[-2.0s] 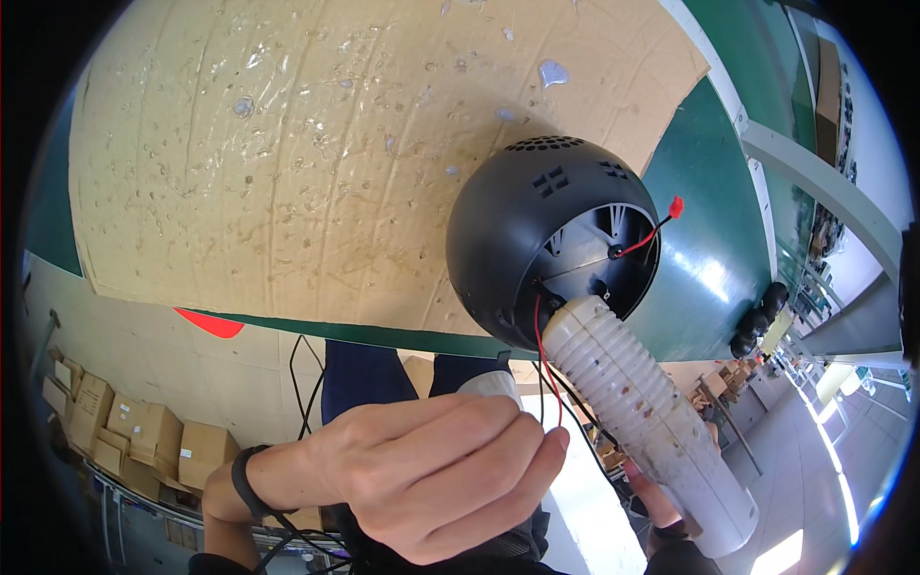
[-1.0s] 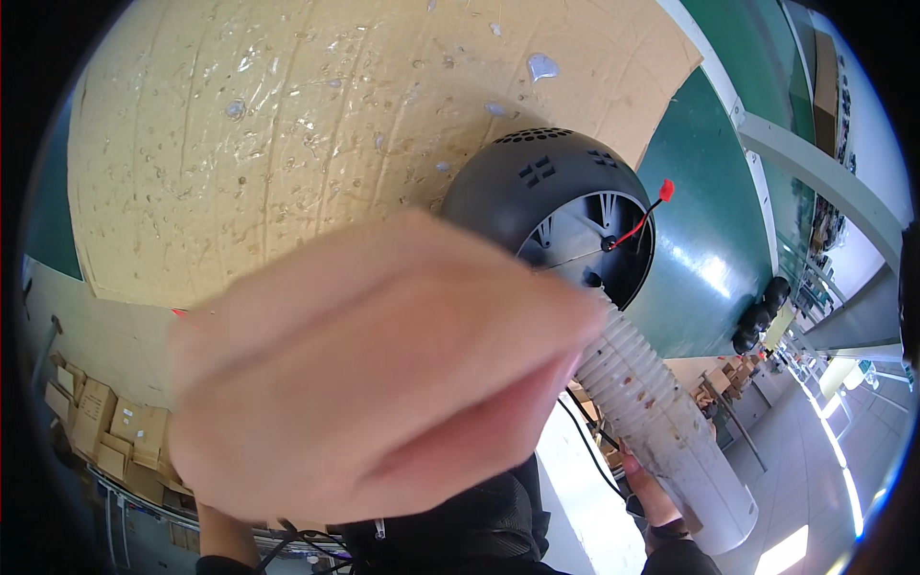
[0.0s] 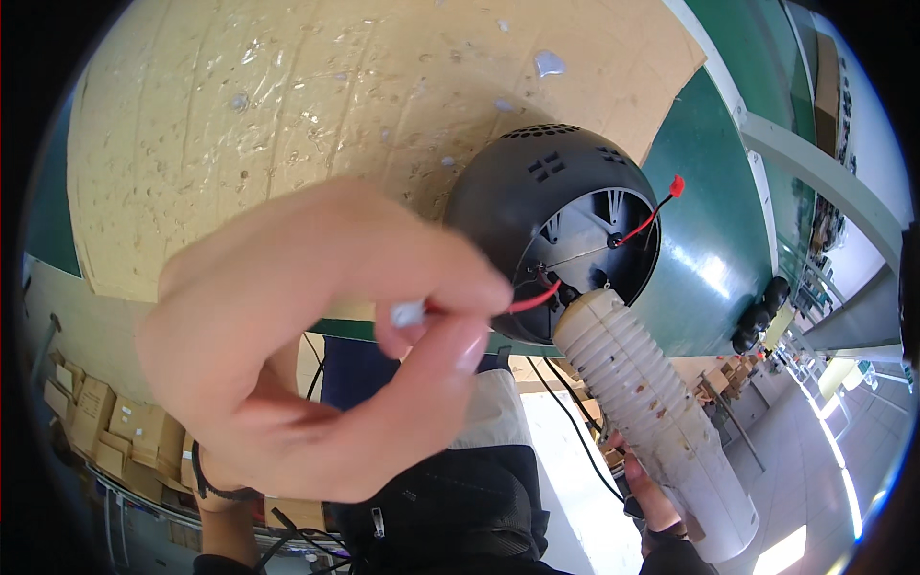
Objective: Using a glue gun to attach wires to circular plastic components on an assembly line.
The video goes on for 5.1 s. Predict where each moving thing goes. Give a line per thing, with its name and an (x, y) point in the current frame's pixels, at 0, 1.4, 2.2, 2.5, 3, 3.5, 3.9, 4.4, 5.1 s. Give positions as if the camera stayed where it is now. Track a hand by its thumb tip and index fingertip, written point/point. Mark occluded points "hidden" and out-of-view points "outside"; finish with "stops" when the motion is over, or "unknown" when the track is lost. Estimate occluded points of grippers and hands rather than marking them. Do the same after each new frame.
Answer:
white hot glue gun: hidden (639, 413) (648, 398) (648, 447) (609, 351) (527, 208) (529, 216) stops
black round plastic housing with wires: (552, 233) (552, 233) (552, 233) (552, 233) (483, 406) (345, 490) (620, 354) (723, 254) (759, 295)
left hand: (423, 304)/(448, 267) (413, 368)/(431, 351) (429, 339)/(437, 317) (466, 249)/(482, 141) (324, 341)/(336, 188) (200, 384)/(180, 243) (576, 318)/(609, 265) (731, 263)/(730, 225) (358, 302)/(354, 294)

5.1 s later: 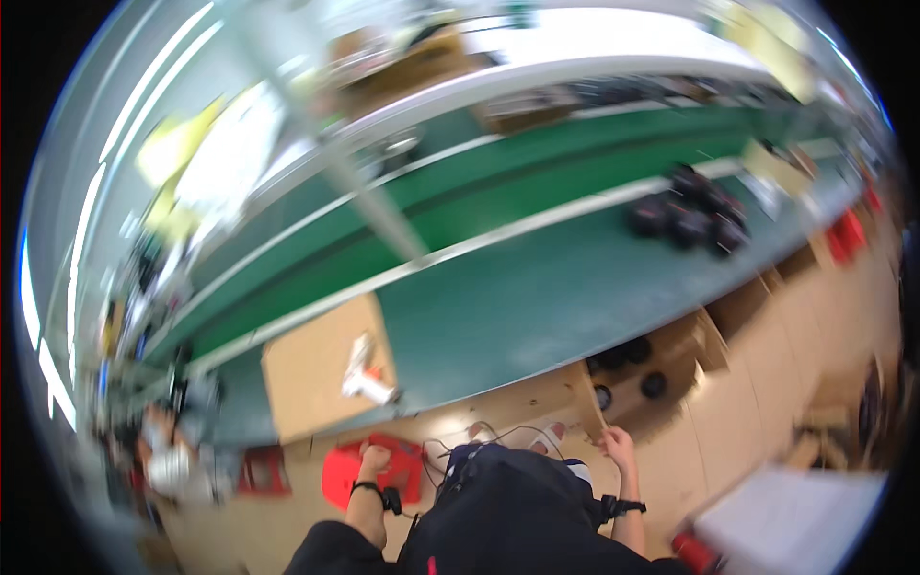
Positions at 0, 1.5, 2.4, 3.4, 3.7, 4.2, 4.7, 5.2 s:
left hand: (386, 454)/(388, 455) (311, 446)/(286, 413) stops
right hand: (597, 431)/(594, 431) (446, 413)/(450, 384) (268, 439)/(284, 375) (288, 429)/(296, 402) (291, 430)/(295, 401) (296, 434)/(288, 422) (313, 445)/(306, 451) (344, 421)/(336, 418)

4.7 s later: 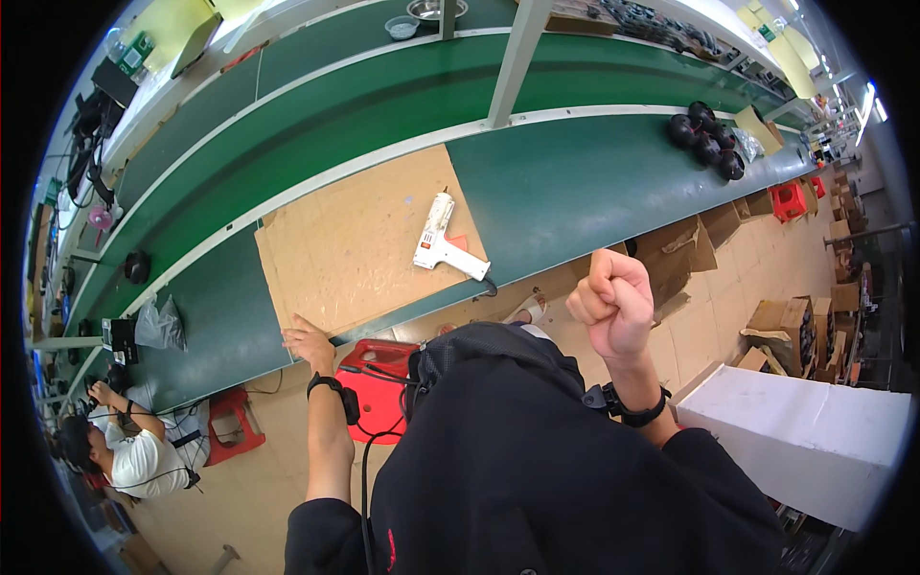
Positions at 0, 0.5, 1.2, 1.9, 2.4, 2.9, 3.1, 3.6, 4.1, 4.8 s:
left hand: (318, 351)/(294, 313) (322, 354)/(293, 316) (321, 337)/(301, 317) stops
right hand: (601, 291)/(609, 300) (562, 269)/(552, 265) (596, 352)/(590, 356) (589, 340)/(584, 342) (586, 327)/(587, 332) (592, 322)/(583, 326) (590, 324)/(583, 327) (580, 328)/(582, 326) stops

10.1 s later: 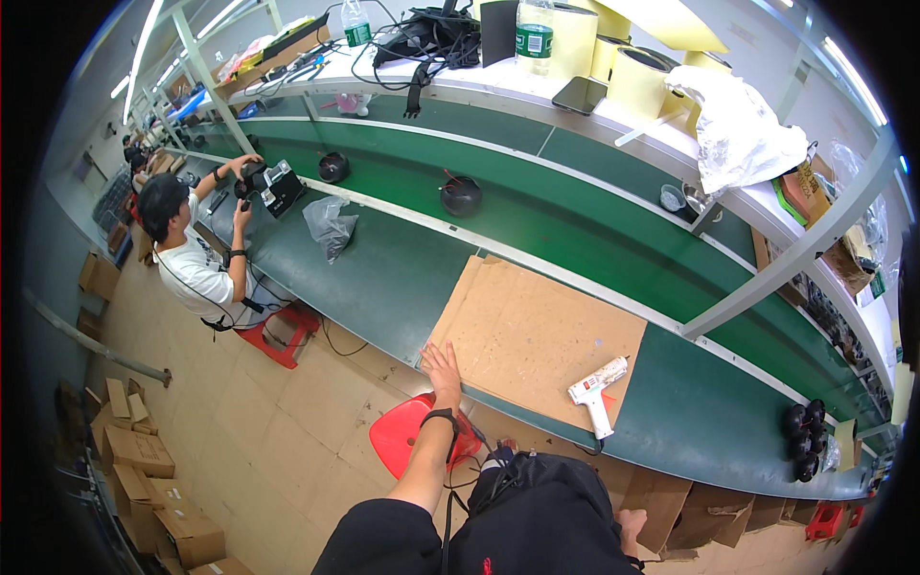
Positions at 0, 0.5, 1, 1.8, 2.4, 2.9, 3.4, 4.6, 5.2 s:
white hot glue gun: (597, 385) (597, 385) (597, 385) (597, 385) (597, 385) (597, 385) (599, 381) (694, 439) (683, 417)
red plastic stool: (415, 438) (415, 438) (415, 438) (415, 438) (415, 438) (415, 438) (420, 437) (440, 440) (442, 433)
left hand: (446, 369)/(446, 339) (446, 370)/(445, 339) (446, 369)/(447, 340) (440, 370)/(442, 339) (434, 378)/(425, 348) (417, 486)/(417, 488) (437, 468)/(434, 479) (446, 452)/(446, 436) (470, 343)/(469, 326)
right hand: (624, 509)/(623, 518) (625, 509)/(622, 514) (633, 513)/(632, 505) (632, 519)/(627, 515) (630, 510)/(623, 507) (601, 422)/(618, 402) (589, 412)/(607, 393) (671, 462)/(673, 447) (661, 446)/(664, 433)

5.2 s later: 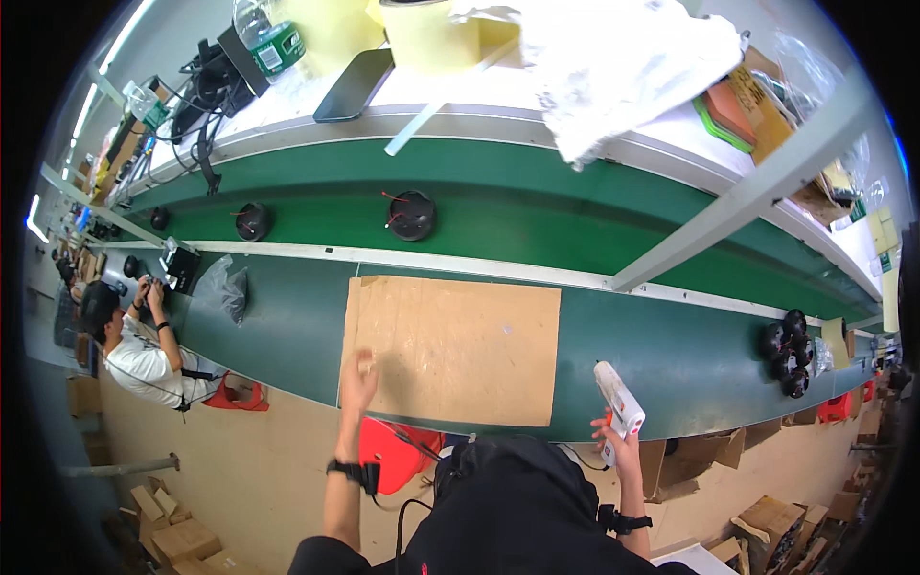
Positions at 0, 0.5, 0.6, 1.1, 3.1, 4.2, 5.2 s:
white hot glue gun: (620, 401) (606, 439) (608, 443) (557, 393) (522, 401) (523, 403) (530, 413)
black round plastic housing with wires: (411, 216) (414, 212) (443, 234) (484, 366) stops
left hand: (375, 369)/(369, 352) (436, 234)/(402, 193) (450, 259)/(422, 210) (452, 397)/(459, 347) (502, 335)/(507, 335) (468, 370)/(473, 363) (485, 339)/(489, 331)
right hand: (604, 429)/(608, 410) (593, 469)/(597, 451) (590, 461)/(597, 448) (551, 414)/(549, 402) (522, 434)/(529, 415) (524, 434)/(531, 418) (528, 444)/(536, 429)

